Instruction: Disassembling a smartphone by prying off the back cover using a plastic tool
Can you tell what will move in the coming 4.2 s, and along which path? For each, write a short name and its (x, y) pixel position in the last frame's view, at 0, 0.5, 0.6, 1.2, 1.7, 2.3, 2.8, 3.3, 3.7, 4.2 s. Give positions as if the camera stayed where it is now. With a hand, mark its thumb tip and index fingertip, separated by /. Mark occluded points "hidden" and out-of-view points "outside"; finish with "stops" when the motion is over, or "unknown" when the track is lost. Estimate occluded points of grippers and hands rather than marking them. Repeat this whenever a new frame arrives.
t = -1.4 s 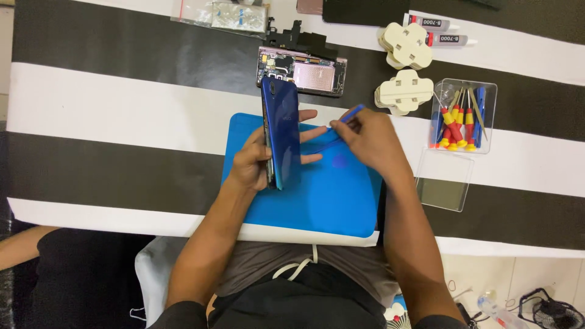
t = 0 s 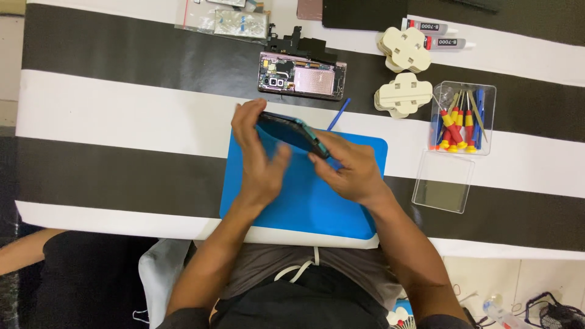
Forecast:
blue smartphone with black screen: (292, 133) (308, 128) (306, 129) (299, 134) (299, 136) (293, 136) (268, 128) (266, 132) (271, 134) (273, 134)
blue triangular opening pick: (340, 163) (340, 163) (340, 163) (340, 163) (340, 163) (340, 165) (344, 168) (349, 171) (311, 117) (299, 118)
left hand: (282, 142)/(260, 104) (315, 153)/(302, 100) (314, 152)/(309, 106) (315, 160)/(300, 119) (312, 155)/(298, 130) (302, 146)/(293, 130) (281, 131)/(270, 111) (257, 107)/(258, 109) (269, 113)/(258, 112) (271, 116)/(258, 115)
right hand: (314, 156)/(310, 132) (323, 148)/(320, 124) (324, 150)/(320, 124) (321, 154)/(311, 130) (321, 151)/(304, 130) (342, 171)/(342, 159) (340, 172)/(339, 166) (342, 176)/(340, 171) (314, 122)/(316, 120) (300, 119)/(301, 123)

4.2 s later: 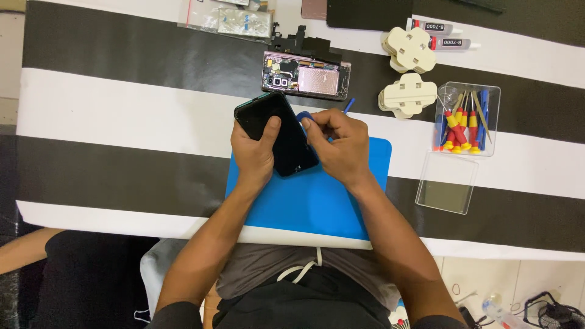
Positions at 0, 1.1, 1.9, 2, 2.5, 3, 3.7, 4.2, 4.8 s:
blue smartphone with black screen: (277, 134) (266, 125) (258, 121) (257, 121) (255, 122) (260, 120) (275, 119) stops
blue triangular opening pick: (304, 118) (310, 137) (314, 147) (313, 147) (313, 149) (313, 151) (322, 148) (320, 148) (317, 149)
left hand: (276, 116)/(262, 114) (260, 105)/(247, 104) (231, 106)/(235, 97) (231, 107)/(234, 97) (223, 115)/(229, 95) (243, 116)/(210, 94) (280, 109)/(234, 93) (272, 113)/(230, 98) (264, 116)/(228, 99)
right hand: (305, 119)/(306, 124) (311, 138)/(312, 145) (314, 147)/(315, 154) (312, 148)/(313, 154) (309, 149)/(311, 150) (311, 150)/(312, 152) (318, 146)/(322, 152) (317, 148)/(320, 155) (316, 152)/(319, 161)

